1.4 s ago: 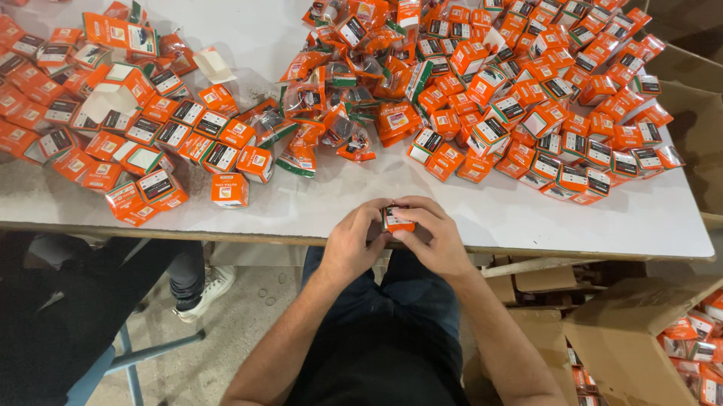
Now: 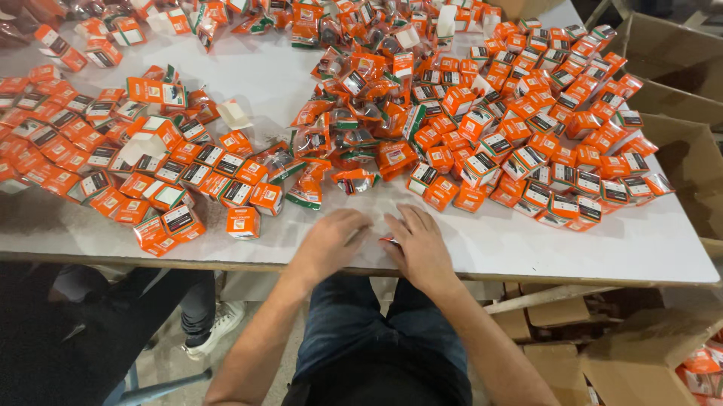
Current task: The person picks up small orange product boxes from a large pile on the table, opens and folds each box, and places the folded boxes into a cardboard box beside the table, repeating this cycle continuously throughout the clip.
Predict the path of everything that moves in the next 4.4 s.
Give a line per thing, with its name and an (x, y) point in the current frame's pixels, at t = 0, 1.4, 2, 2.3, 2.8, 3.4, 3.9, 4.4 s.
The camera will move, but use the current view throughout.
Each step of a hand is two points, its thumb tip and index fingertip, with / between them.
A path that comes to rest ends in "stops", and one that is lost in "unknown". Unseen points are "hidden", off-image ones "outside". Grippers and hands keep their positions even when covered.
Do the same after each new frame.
small orange box with white flaps: (235, 116) (331, 106) (401, 238) (396, 235) (399, 236) (406, 234) (408, 234) (400, 233)
orange plastic packet with part: (390, 239) (434, 254) (436, 242) (426, 238) (409, 231) (408, 238) (408, 235) (403, 235)
left hand: (365, 233)/(367, 224) (322, 139)/(318, 113) (380, 259)/(383, 246) (400, 262)/(387, 239) (399, 256)/(398, 213) (408, 257)/(406, 222) (401, 260)/(399, 241) (392, 253)/(395, 239)
right hand: (383, 244)/(390, 218) (418, 236)/(416, 217) (422, 235)/(424, 229) (409, 232)/(416, 222) (407, 256)/(416, 233) (412, 252)/(412, 226) (406, 253)/(407, 232) (410, 253)/(415, 227)

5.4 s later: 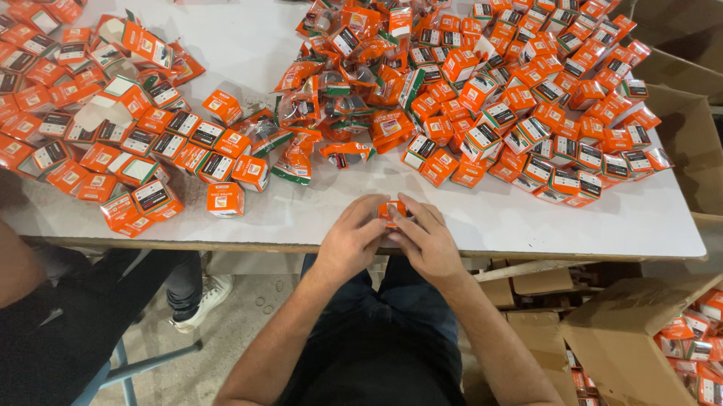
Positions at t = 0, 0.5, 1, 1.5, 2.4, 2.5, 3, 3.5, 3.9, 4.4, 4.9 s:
small orange box with white flaps: (392, 213) (451, 179) (439, 167) stops
small orange box with white flaps: (102, 116) (150, 108) (196, 101) (342, 200) (384, 224) (386, 220) (388, 222) (390, 222) (392, 218) (397, 214) (389, 215)
orange plastic packet with part: (346, 152) (346, 152) (340, 155) (394, 227) (408, 221) (410, 221) (420, 217) (393, 226) (394, 218) (397, 217) hidden
left hand: (383, 232)/(384, 222) (181, 108)/(145, 79) (224, 122)/(186, 91) (352, 224)/(325, 191) (387, 253)/(370, 228) (389, 240)/(375, 218) (395, 240)/(387, 199) (397, 240)/(388, 211) (380, 244)/(387, 217) (383, 240)/(386, 219) (384, 238)/(387, 216)
right hand: (396, 233)/(393, 212) (449, 194)/(458, 177) (347, 175)/(343, 148) (392, 230)/(388, 218) (399, 209)/(402, 195) (399, 210)/(406, 194) (431, 240)/(418, 216) (397, 225)/(399, 210) (398, 230)/(397, 206) (411, 227)/(429, 195) (396, 219)/(400, 198)

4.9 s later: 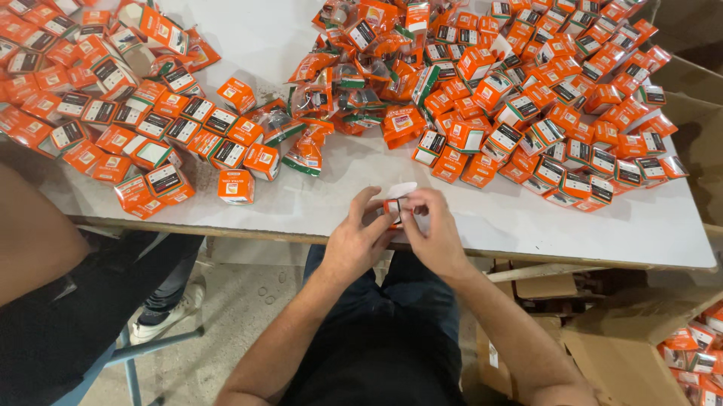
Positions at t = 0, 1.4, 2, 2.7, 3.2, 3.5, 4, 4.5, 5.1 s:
small orange box with white flaps: (396, 211) (454, 227) (535, 198) stops
small orange box with white flaps: (164, 30) (164, 30) (164, 30) (353, 167) (394, 216) (401, 218) (403, 224) (403, 210) (405, 211)
orange plastic packet with part: (306, 151) (310, 152) (375, 191) (430, 208) (418, 230) (424, 231) (430, 226) (436, 222) hidden
left hand: (390, 234)/(394, 213) (337, 183)/(334, 153) (239, 39)/(222, 21) (364, 161)/(364, 135) (396, 251)/(406, 204) (406, 254)/(419, 215) (399, 249)/(388, 230) (403, 230)/(399, 193) (405, 230)/(401, 194)
right hand: (403, 216)/(408, 196) (450, 236)/(455, 221) (357, 211)/(378, 190) (424, 197)/(426, 175) (398, 228)/(405, 211) (407, 222)/(414, 200) (421, 211)/(425, 209) (453, 229)/(469, 204) (385, 295)/(375, 286)

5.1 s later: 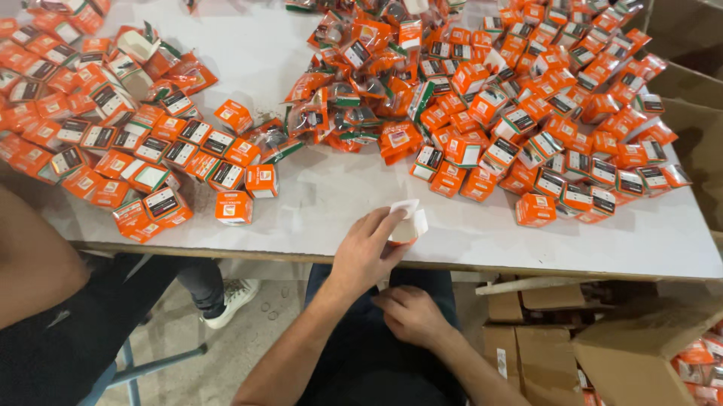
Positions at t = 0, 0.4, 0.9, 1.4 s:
small orange box with white flaps: (404, 226) (375, 220) (375, 214) (363, 211)
orange packet with green edge: (420, 101) (422, 99) (396, 145) (399, 243)
orange packet with square label: (400, 141) (395, 160) (390, 178) (397, 169)
left hand: (405, 244)/(400, 208) (379, 242)/(371, 207) (381, 236)/(372, 204) (374, 232)/(355, 197)
right hand: (388, 310)/(377, 301) (381, 136)/(387, 113) (393, 159)/(388, 133) (386, 263)/(395, 235)

